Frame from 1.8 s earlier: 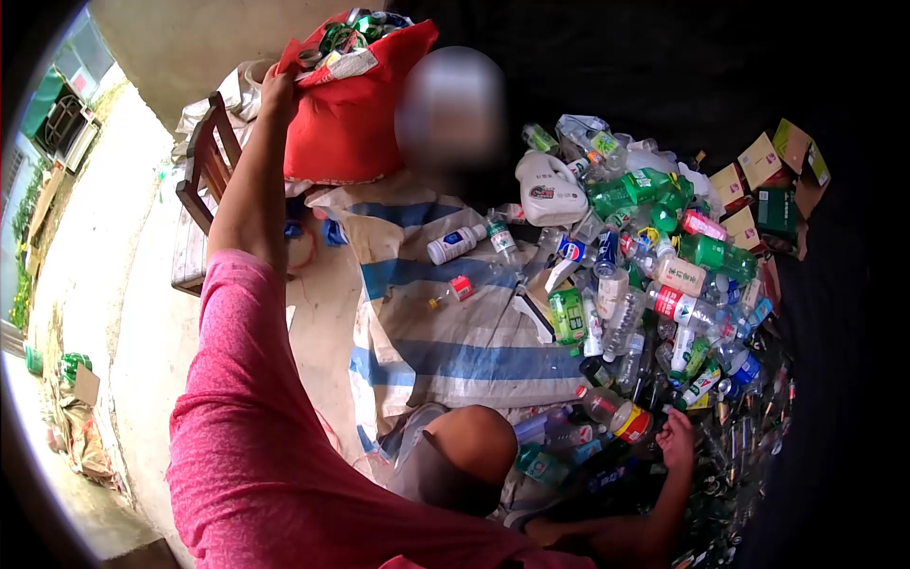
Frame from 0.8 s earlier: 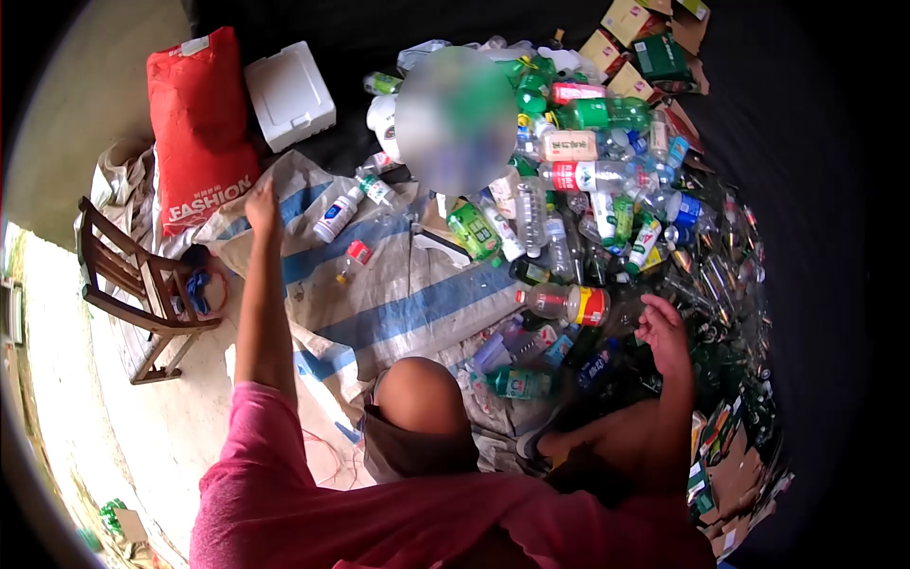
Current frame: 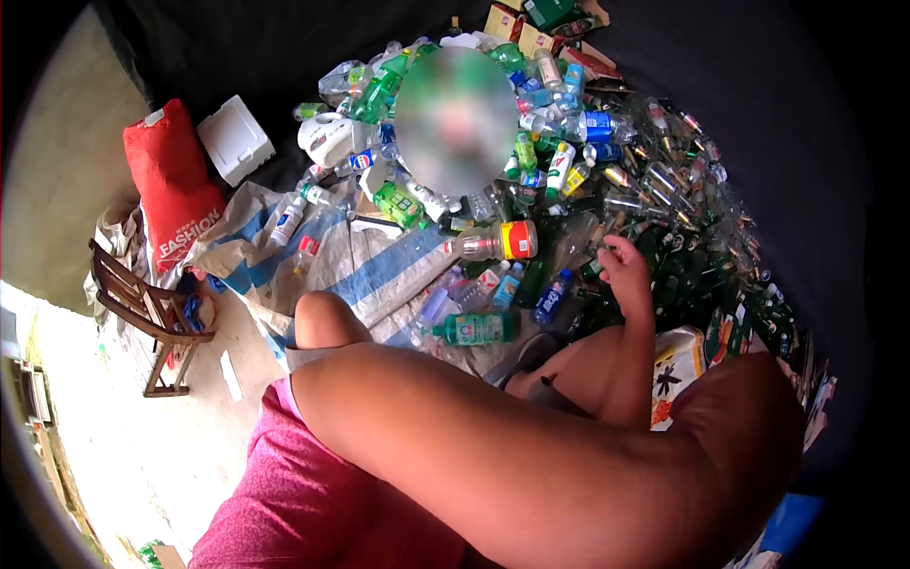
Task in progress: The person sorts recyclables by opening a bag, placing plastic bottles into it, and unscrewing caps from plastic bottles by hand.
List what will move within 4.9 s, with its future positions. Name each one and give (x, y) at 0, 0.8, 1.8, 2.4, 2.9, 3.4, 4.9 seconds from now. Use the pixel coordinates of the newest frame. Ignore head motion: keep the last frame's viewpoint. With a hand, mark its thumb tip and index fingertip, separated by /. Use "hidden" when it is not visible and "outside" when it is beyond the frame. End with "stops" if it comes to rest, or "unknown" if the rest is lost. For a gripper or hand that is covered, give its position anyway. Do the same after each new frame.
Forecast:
yellow and white rice sack: (675, 373) (675, 373) (675, 373) (683, 400) (701, 262) (454, 57) (330, 237)
left hand: (683, 452)/(675, 445) (437, 325)/(438, 317) (442, 337)/(443, 329) (463, 293)/(467, 281) (457, 273)/(460, 257) (403, 172)/(343, 146) (362, 229)/(358, 234)
right hand: (599, 251)/(603, 240) (619, 445)/(615, 447) (636, 476)/(635, 482) (703, 465)/(706, 457) (769, 228)/(768, 222) outside (368, 275)/(380, 280)

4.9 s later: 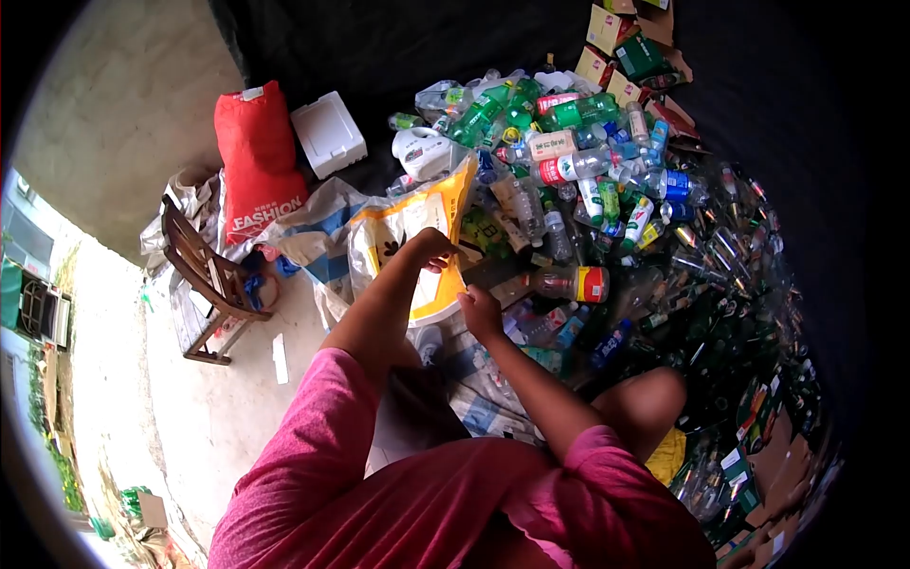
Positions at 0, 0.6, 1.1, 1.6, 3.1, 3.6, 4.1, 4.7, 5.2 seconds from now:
yellow and white rice sack: (417, 249) (416, 242) (422, 236) (433, 248) (478, 219) (511, 240) (513, 223) (488, 245) (481, 257)
left hand: (458, 249)/(452, 253) (458, 246)/(461, 250) (456, 230)/(457, 228) (451, 243)/(448, 245) (484, 247)/(493, 245) (469, 254)/(481, 253) (488, 227)/(490, 206) (478, 235)/(475, 221) (489, 231)/(499, 224)
right hand: (460, 294)/(470, 300) (471, 260)/(476, 264) (492, 256)/(493, 261) (493, 255)/(495, 258) (522, 273)/(507, 274) (544, 270)/(533, 258) (543, 267)/(536, 262) (544, 281)/(538, 277) (597, 282)/(586, 271)

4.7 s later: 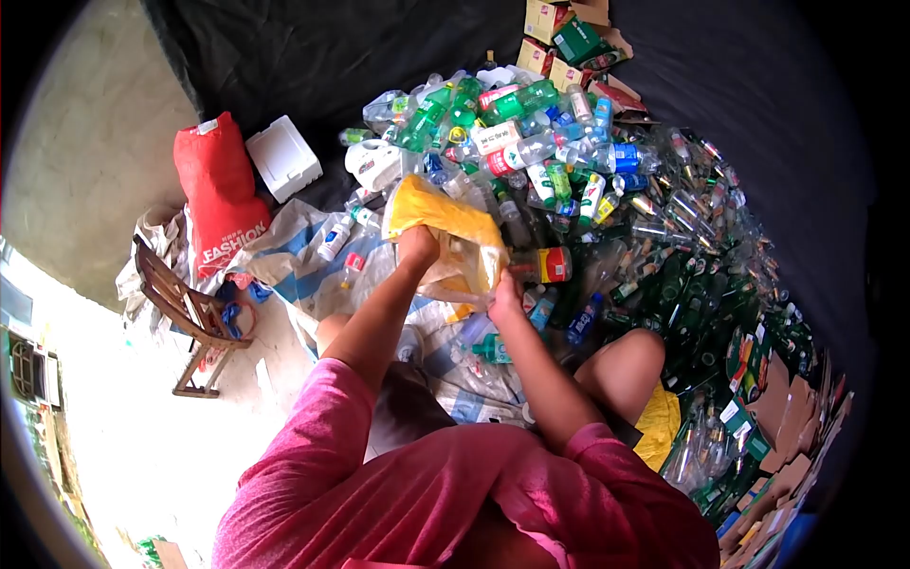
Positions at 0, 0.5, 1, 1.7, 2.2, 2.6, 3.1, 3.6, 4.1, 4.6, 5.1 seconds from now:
yellow and white rice sack: (446, 242) (443, 254) (455, 265) (471, 258) (470, 247) (460, 239) (474, 248) (475, 252) (406, 202) (384, 232) (396, 236)
teal plastic bottle: (493, 349) (493, 349) (493, 349) (493, 349) (493, 349) (493, 349) (493, 349) (493, 349) (493, 349) (493, 349) (503, 321)
left hand: (432, 231)/(428, 219) (439, 225)/(448, 217) (447, 223)/(456, 214) (417, 209)/(421, 207) (438, 224)/(418, 211) (450, 235)/(440, 222) (430, 211)/(425, 197) (447, 227)/(448, 208) (367, 193)/(364, 188) (369, 217)/(357, 215) (386, 236)/(373, 220)
right hand: (503, 266)/(498, 263) (557, 260)/(545, 252) (498, 241)/(518, 210) (517, 210)/(512, 210) (534, 201)/(523, 203) (531, 204)/(533, 202) (506, 276)/(499, 266) (468, 215)/(468, 218) (474, 217)/(467, 211) (534, 329)/(537, 325) (509, 350)/(505, 329)

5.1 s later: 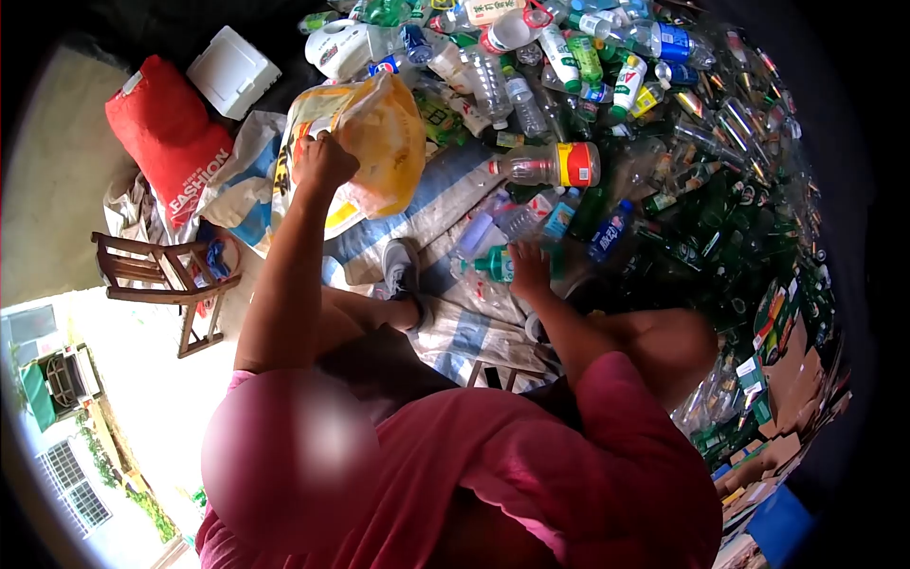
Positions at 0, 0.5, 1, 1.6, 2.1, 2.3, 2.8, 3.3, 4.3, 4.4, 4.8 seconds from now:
yellow and white rice sack: (355, 151) (349, 153) (352, 161) (364, 163) (368, 168) (369, 169) (363, 165) (367, 194) (296, 119) (276, 119) (318, 125)
teal plastic bottle: (506, 263) (522, 267) (523, 232) (559, 249) (567, 216) (550, 168) (382, 174) (397, 194) (336, 97) (309, 108) (336, 133)
left hand: (340, 156)/(322, 135) (350, 163)/(326, 132) (351, 159)/(328, 126) (356, 156)/(337, 126) (370, 155)/(343, 132) (386, 160)/(359, 134) (357, 145)/(339, 123) (380, 202)/(369, 168) (188, 140)/(196, 141) (191, 143)/(197, 145) (210, 119)/(219, 116)
right hand: (518, 272)/(514, 245) (527, 277)/(525, 247) (538, 250)/(551, 217) (569, 232)/(577, 236) (581, 212)/(576, 209) (568, 168)/(560, 163) (431, 167)/(437, 161) (487, 216)/(487, 209) (500, 247)/(500, 243) (505, 252)/(506, 248) (513, 257)/(512, 260)

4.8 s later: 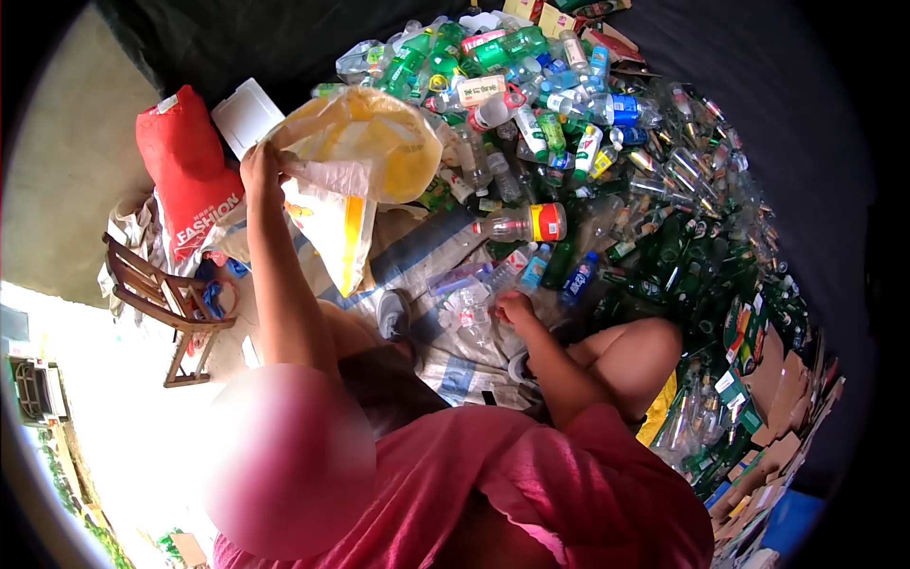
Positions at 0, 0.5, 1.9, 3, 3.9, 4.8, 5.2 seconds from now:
yellow and white rice sack: (355, 168) (379, 203) (399, 214) (420, 225) (379, 182) (422, 196) (417, 214)
teal plastic bottle: (363, 179) (389, 210) (384, 203) hidden (378, 186) (425, 179) hidden
small clear water bottle with red and white label: (510, 267) (510, 267) (510, 267) (510, 267) (510, 267) (512, 262) (524, 241)
white bottle cap: (533, 246) (533, 246) (533, 246) (533, 246) (533, 246) (532, 252) (544, 219)
left hand: (271, 144)/(278, 144) (327, 152)/(325, 156) (362, 182)/(361, 165) (392, 169)/(380, 176) (326, 147)/(323, 149) (375, 161)/(379, 145) (440, 220)/(427, 201)
right hand: (496, 300)/(495, 302) (490, 306)/(491, 307) (519, 230)/(534, 197) (385, 210)/(380, 212) (565, 263)/(564, 264) (497, 265)/(509, 267) (508, 260)/(517, 259)

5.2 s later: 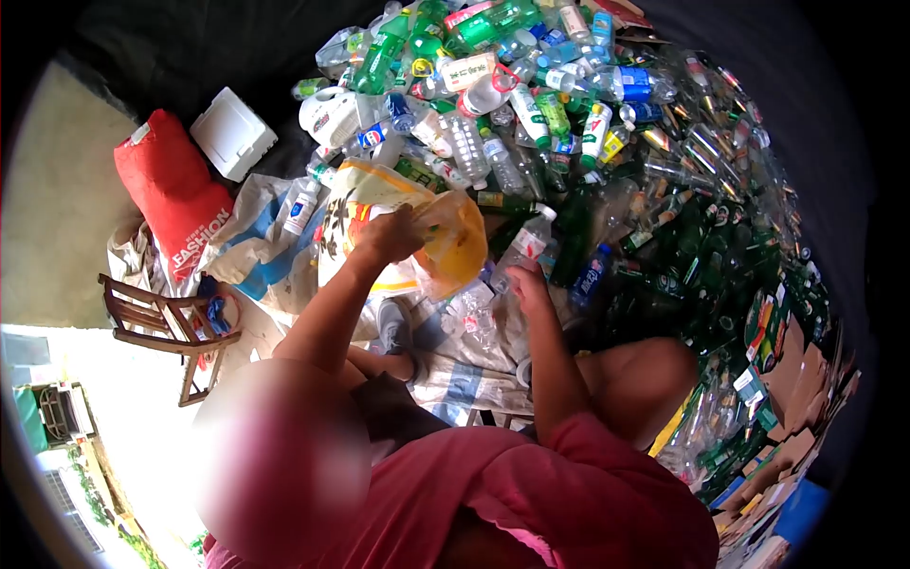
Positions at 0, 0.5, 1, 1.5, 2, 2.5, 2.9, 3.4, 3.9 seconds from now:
small clear water bottle with red and white label: (523, 250) (537, 241) (552, 248) (547, 289) (516, 300) (550, 286) (554, 260) (551, 265) (549, 279)
white bottle cap: (549, 215) (582, 194) (604, 231) (624, 251) (613, 273) (614, 248) (623, 255) (615, 253) (622, 248)
left hand: (423, 238)/(409, 214) (544, 261)/(542, 212) (541, 254)/(534, 208) (554, 297)/(556, 268) (521, 302)/(500, 281) (551, 286)/(559, 248) (547, 273)/(553, 224) (546, 274)/(561, 230) (554, 276)/(568, 230)
right hand: (508, 267)/(518, 265) (510, 281)/(512, 241) (591, 197)/(597, 213) (605, 244)/(595, 228) (595, 262)/(601, 262) (596, 247)/(587, 225) (598, 232)/(598, 240) (594, 230)/(593, 236) (602, 223)/(600, 229)

